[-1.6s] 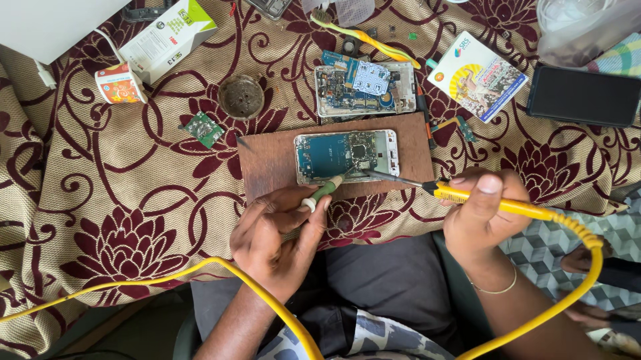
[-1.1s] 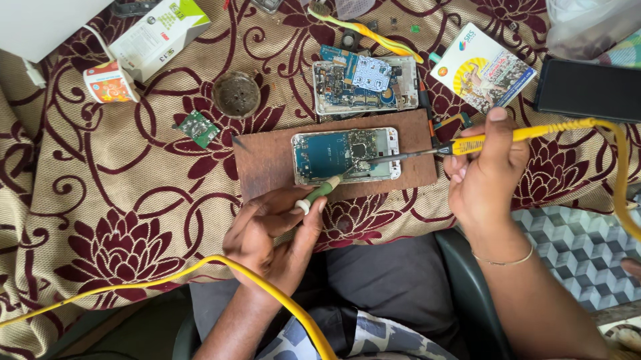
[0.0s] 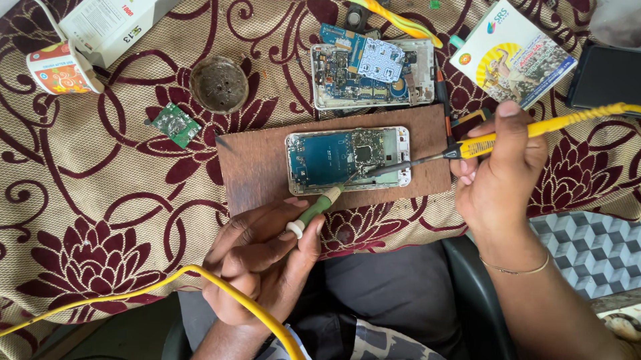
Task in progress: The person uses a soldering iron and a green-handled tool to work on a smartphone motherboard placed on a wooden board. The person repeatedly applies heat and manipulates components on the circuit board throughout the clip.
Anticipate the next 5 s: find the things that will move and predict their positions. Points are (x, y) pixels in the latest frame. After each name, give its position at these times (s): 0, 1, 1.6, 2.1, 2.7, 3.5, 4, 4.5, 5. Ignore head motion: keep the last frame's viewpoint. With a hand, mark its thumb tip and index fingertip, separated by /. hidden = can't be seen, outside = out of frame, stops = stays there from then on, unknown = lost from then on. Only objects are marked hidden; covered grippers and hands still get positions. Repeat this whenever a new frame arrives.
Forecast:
yellow soldering iron: (477, 147) (482, 180) (487, 166) (486, 166) (491, 138) (479, 159) (476, 160) (481, 169) (488, 165)
green-handled screwdriver: (320, 204) (319, 204) (321, 204) (322, 202) (321, 198) (323, 195) stops
left hand: (318, 222)/(283, 237) (319, 224)/(282, 242) (320, 224)/(283, 241) (320, 223)/(284, 241) (324, 219)/(281, 235) (329, 220)/(290, 229) (330, 219)/(288, 220) (329, 217)/(286, 221) (332, 218)/(286, 226)
right hand: (514, 106)/(494, 134) (541, 150)/(517, 171) (542, 133)/(515, 155) (543, 126)/(513, 152) (546, 97)/(526, 116) (497, 134)/(499, 145) (526, 155)/(490, 155) (533, 165)/(496, 165) (543, 163)/(501, 161)

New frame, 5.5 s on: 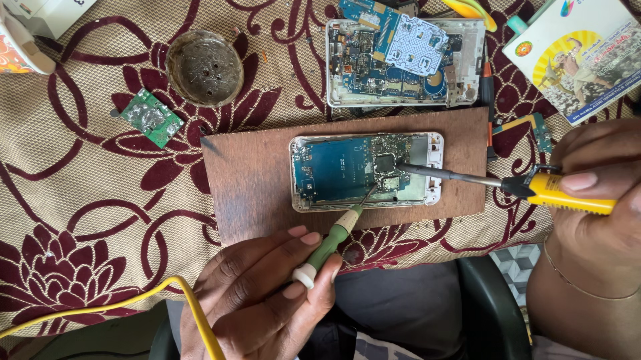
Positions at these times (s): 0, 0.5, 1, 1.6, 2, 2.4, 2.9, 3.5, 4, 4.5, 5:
yellow soldering iron: (553, 191) (554, 191) (548, 194) (554, 186) (554, 190) (551, 186) (551, 189) (542, 194) (528, 196) (536, 189) (551, 177)
left hand: (342, 268)/(289, 289) (343, 267)/(287, 285) (342, 268)/(289, 287) (342, 267)/(288, 281) (343, 266)/(289, 289) (341, 266)/(296, 293) (341, 266)/(301, 292) (340, 267)/(293, 291) (337, 266)/(296, 287) (338, 267)/(316, 280) (337, 268)/(307, 289)
right hand: outside/(568, 186) outside/(571, 179) (637, 201)/(565, 187) outside/(569, 178) outside/(568, 180) (635, 181)/(568, 175) outside/(569, 176) (626, 203)/(561, 182) (613, 208)/(556, 187) (626, 192)/(569, 179) (640, 162)/(592, 156)

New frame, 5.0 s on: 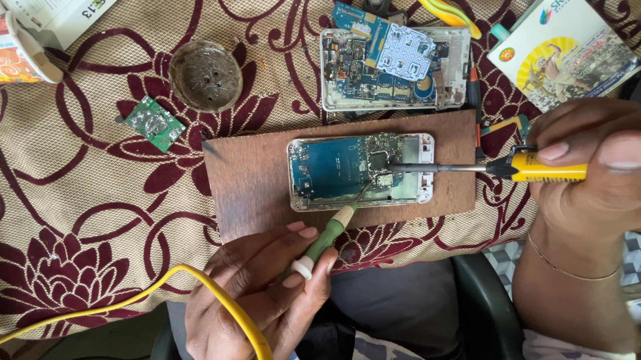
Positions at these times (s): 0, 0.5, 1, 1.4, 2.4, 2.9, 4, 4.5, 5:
yellow soldering iron: (534, 168) (535, 164) (534, 150) (535, 154) (534, 153) (567, 79) (526, 20) (503, 38) (511, 34)
green-handled screwdriver: (333, 230) (331, 228) (331, 228) (330, 229) (333, 227) (352, 202) (298, 248) (307, 245) (305, 269)
left hand: (332, 261)/(303, 281) (330, 255)/(302, 282) (328, 255)/(306, 280) (330, 259)/(299, 288) (330, 260)/(307, 280) (354, 240)/(319, 234) (302, 262)/(241, 291) (318, 256)/(292, 270) (320, 281)/(292, 283)
right hand: (613, 150)/(571, 147) (608, 148)/(588, 135) (618, 130)/(573, 137) (622, 126)/(565, 141) (614, 129)/(588, 124) (636, 13)/(581, 70) outside/(550, 9) outside outside/(534, 12)

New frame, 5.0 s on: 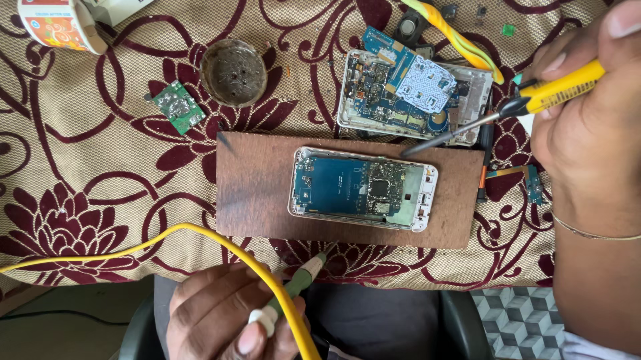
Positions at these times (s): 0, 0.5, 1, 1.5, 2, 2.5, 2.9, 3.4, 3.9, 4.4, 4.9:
yellow soldering iron: (545, 95) (534, 106) (510, 146) (550, 153) (525, 158) (483, 183) (480, 190) (472, 196) (473, 228) (467, 231) (478, 212)
green-handled screwdriver: (301, 281) (294, 257) (302, 231) (305, 278) (304, 265) (314, 265) (316, 286) (317, 284) (326, 282) (326, 289) (309, 279)
open white smartphone with blue motherboard: (363, 189) (360, 192) (348, 182) stops
left hand: (311, 294)/(287, 293) (306, 264)/(274, 285) (318, 254)/(292, 264) (310, 311)/(270, 315) (316, 291)/(276, 295) (328, 286)/(290, 300) (329, 288)/(298, 310) (325, 280)/(299, 310) (335, 274)/(306, 309) (332, 279)/(318, 309) (318, 282)/(292, 309)
right hand: (615, 44)/(572, 79) (606, 46)/(568, 93) (568, 88)/(545, 130) (581, 123)/(561, 140) (578, 107)/(541, 148) (550, 151)/(521, 169) (543, 163)/(510, 175) (525, 173)/(488, 178) (519, 226)/(489, 201) (515, 228)/(485, 202) (543, 209)/(500, 190)

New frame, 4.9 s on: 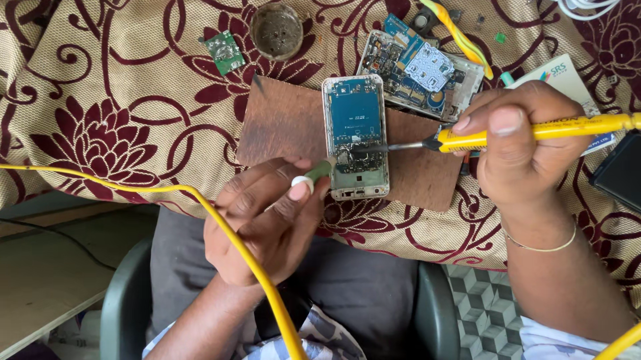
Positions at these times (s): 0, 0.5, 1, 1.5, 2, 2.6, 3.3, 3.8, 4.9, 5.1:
yellow soldering iron: (460, 141) (442, 137) (448, 135) (447, 136) (450, 135) (449, 138) (452, 141) (453, 145) (455, 150) (455, 150)
green-handled screwdriver: (319, 171) (321, 167) (322, 166) (322, 164) (326, 165) (326, 164) stops
left hand: (323, 189)/(306, 178) (326, 176)/(307, 172) (329, 175)/(309, 173) (328, 176)/(303, 178) (335, 177)/(312, 174) (334, 172)/(309, 170) (339, 175)/(314, 176) (340, 175)/(314, 176) (341, 172)/(318, 173) (342, 173)/(320, 174)
right hand: (505, 117)/(479, 134) (480, 123)/(459, 124) (487, 113)/(464, 125) (485, 117)/(462, 128) (490, 114)/(467, 127) (488, 117)/(467, 129) (494, 122)/(474, 133) (495, 119)/(476, 135) (494, 125)/(476, 138) (493, 127)/(479, 138)

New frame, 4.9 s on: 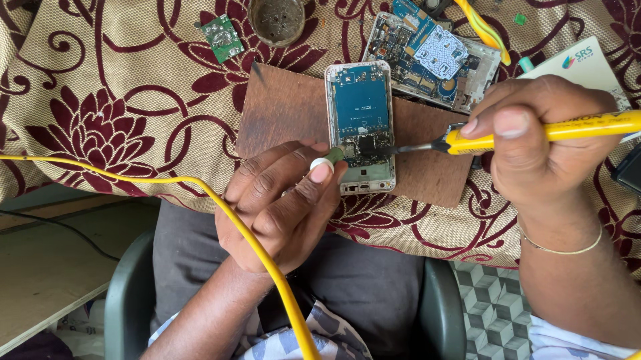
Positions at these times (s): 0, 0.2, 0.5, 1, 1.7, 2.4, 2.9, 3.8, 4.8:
right hand: (512, 113)/(491, 129) (512, 115)/(494, 129) (504, 119)/(489, 129) (510, 111)/(490, 124) (505, 113)/(486, 124) (507, 115)/(491, 125) (508, 122)/(490, 131) (529, 114)/(503, 123) (512, 115)/(494, 128)

